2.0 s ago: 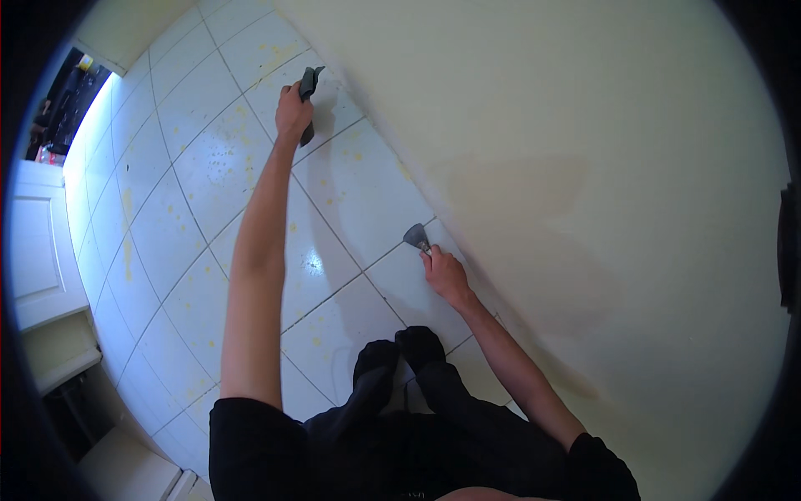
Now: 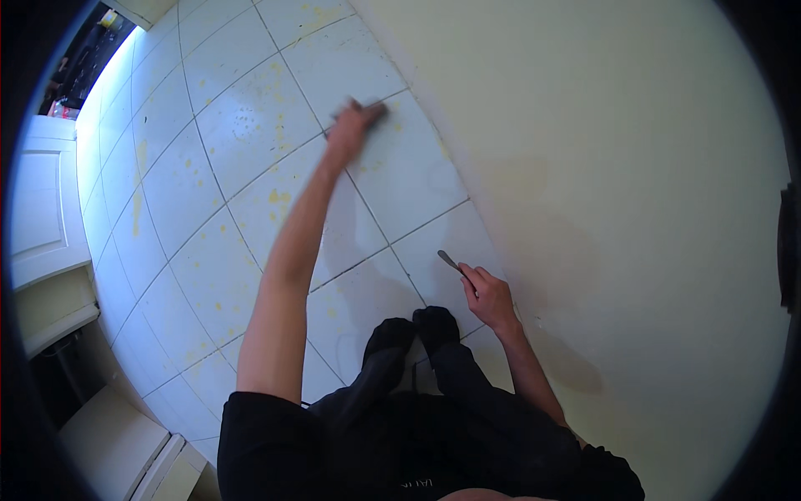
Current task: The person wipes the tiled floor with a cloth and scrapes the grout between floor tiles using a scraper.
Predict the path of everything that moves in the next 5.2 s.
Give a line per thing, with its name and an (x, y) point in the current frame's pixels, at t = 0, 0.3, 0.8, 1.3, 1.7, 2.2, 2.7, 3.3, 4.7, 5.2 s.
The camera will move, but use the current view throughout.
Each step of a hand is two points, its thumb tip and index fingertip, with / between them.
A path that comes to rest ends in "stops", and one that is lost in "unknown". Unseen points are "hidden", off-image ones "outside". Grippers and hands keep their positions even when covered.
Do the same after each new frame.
dark gray cloth: (369, 116) (395, 108) (332, 80) (404, 208) (416, 218) (320, 123) (345, 130) stops
metal scraper: (453, 264) (458, 264) (439, 279) (458, 246) (441, 187) (434, 210) (410, 191) hidden (419, 169) (415, 164)
left hand: (380, 144)/(393, 130) (376, 128)/(408, 103) (339, 84)/(351, 69) (406, 228)/(430, 213) (421, 243)/(443, 227) (322, 133)/(324, 106) (350, 149)/(353, 122) stops
right hand: (464, 280)/(461, 266) (464, 283)/(464, 268) (449, 297)/(449, 280) (461, 262)/(466, 257) (445, 202)/(457, 208) (439, 223)/(448, 222) (417, 206)/(429, 206) unknown

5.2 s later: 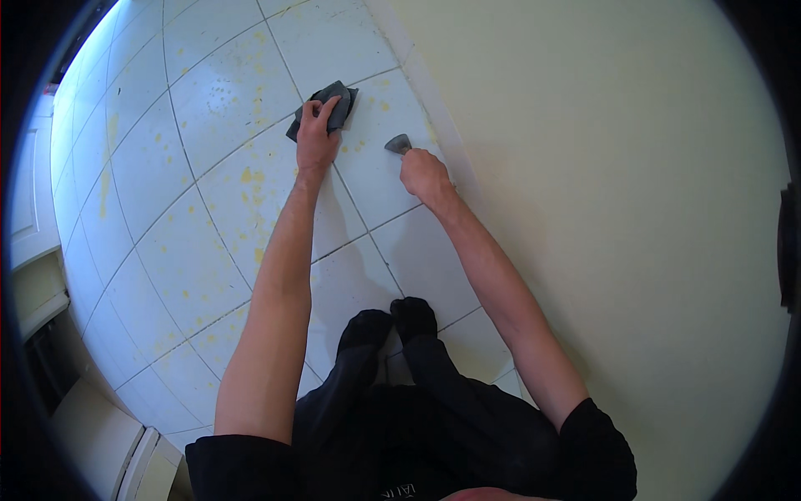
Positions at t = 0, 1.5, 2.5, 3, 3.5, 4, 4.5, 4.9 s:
metal scraper: (400, 147) (396, 146) (390, 149) (392, 152) (382, 158) (376, 158) stops
right hand: (407, 166)/(409, 173) (408, 170)/(407, 174) (401, 171)/(401, 175) (402, 173)/(402, 178) (395, 178)/(394, 182) (389, 178)/(390, 183) stops

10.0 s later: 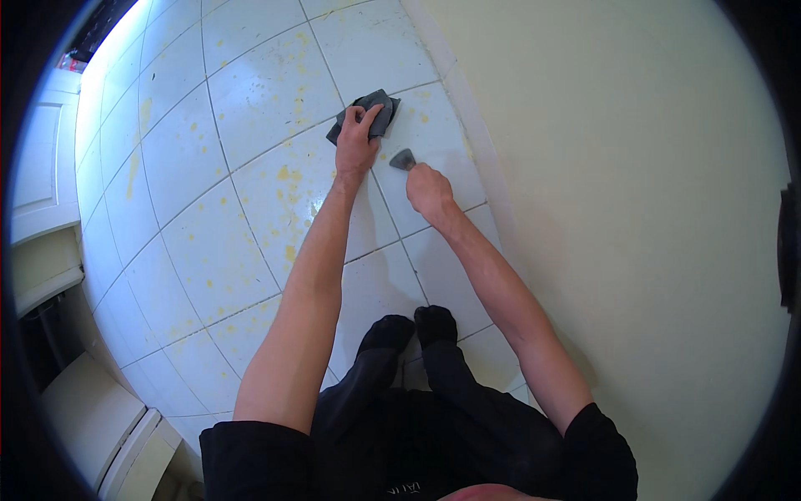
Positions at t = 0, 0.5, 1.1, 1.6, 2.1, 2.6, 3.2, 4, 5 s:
dark gray cloth: (369, 114) (360, 114) (375, 78) (439, 195) (411, 73) (361, 59) (376, 104) (368, 95) (369, 95)
metal scraper: (404, 162) (413, 175) (443, 234) (439, 239) (439, 237) (441, 241) (419, 205) (390, 172) (385, 168)
left hand: (371, 138)/(379, 105) (359, 128)/(367, 99) (374, 85)/(388, 73) (425, 207)/(448, 214) (397, 87)/(412, 63) (366, 64)/(374, 50) (369, 125)/(389, 97) (360, 115)/(363, 87) (362, 117)/(365, 88)
right hand: (417, 180)/(417, 186) (419, 192)/(429, 193) (444, 247)/(453, 244) (440, 251)/(450, 243) (441, 249)/(451, 243) (440, 252)/(450, 248) (424, 220)/(432, 218) (393, 189)/(395, 195) (390, 191)/(391, 196)

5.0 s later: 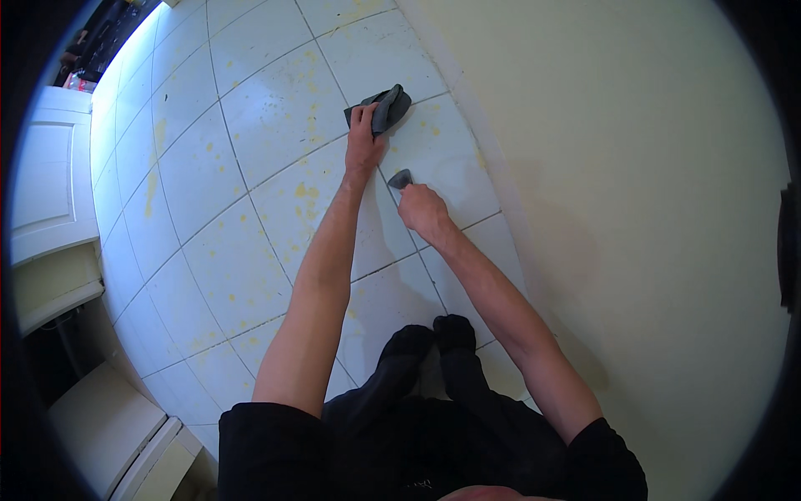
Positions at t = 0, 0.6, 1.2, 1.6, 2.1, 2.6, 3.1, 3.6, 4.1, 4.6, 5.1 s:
dark gray cloth: (382, 110) (383, 111) (384, 109) (383, 110) (386, 110) (384, 110) (383, 110) (382, 111) (382, 111) (386, 109) (422, 222)
metal scraper: (402, 182) (403, 184) (400, 184) (398, 184) (402, 181) (403, 178) (403, 177) (401, 181) (398, 179) (400, 182) (461, 237)
left hand: (376, 132)/(377, 104) (377, 131)/(378, 104) (377, 132)/(379, 104) (376, 132)/(378, 104) (377, 131)/(379, 104) (377, 132)/(378, 104) (377, 132)/(379, 104) (376, 131)/(379, 104) (376, 131)/(378, 104) (377, 127)/(378, 101) (406, 230)/(433, 218)
right hand: (408, 204)/(409, 208) (408, 203)/(409, 206) (405, 206)/(404, 209) (402, 208)/(403, 211) (404, 204)/(404, 207) (404, 202)/(405, 205) (405, 200)/(406, 202) (406, 202)/(407, 205) (405, 200)/(405, 204) (407, 203)/(409, 208) (456, 247)/(459, 248)

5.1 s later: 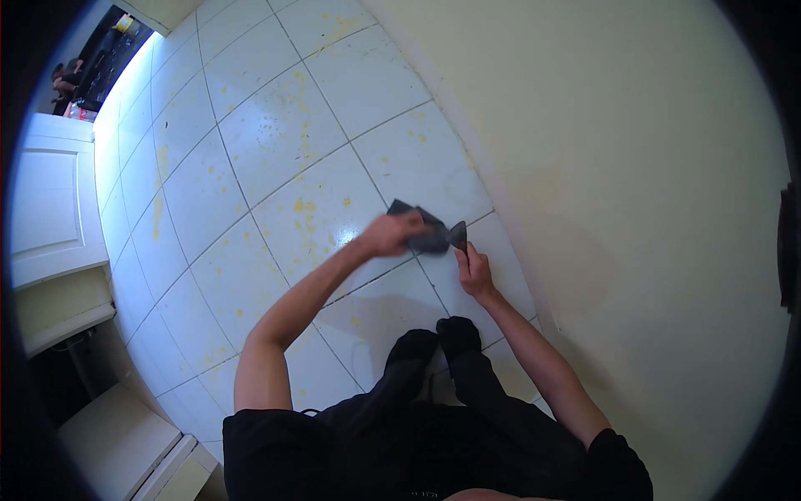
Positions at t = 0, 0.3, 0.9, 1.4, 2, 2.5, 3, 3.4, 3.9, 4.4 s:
dark gray cloth: (419, 228) (383, 111) (446, 185) (402, 120) (399, 167) stops
metal scraper: (459, 239) (454, 238) (451, 241) (459, 245) (478, 211) (470, 183) stops
left hand: (404, 237)/(429, 222) (372, 128)/(384, 109) (430, 197)/(459, 186) (405, 131)/(406, 114) (402, 185)/(401, 160) (407, 185)/(404, 161) stops
right hand: (455, 250)/(458, 251) (450, 249)/(454, 252) (455, 254)/(460, 253) (456, 259)/(462, 256) (476, 223)/(484, 231) (469, 193)/(475, 204) stops

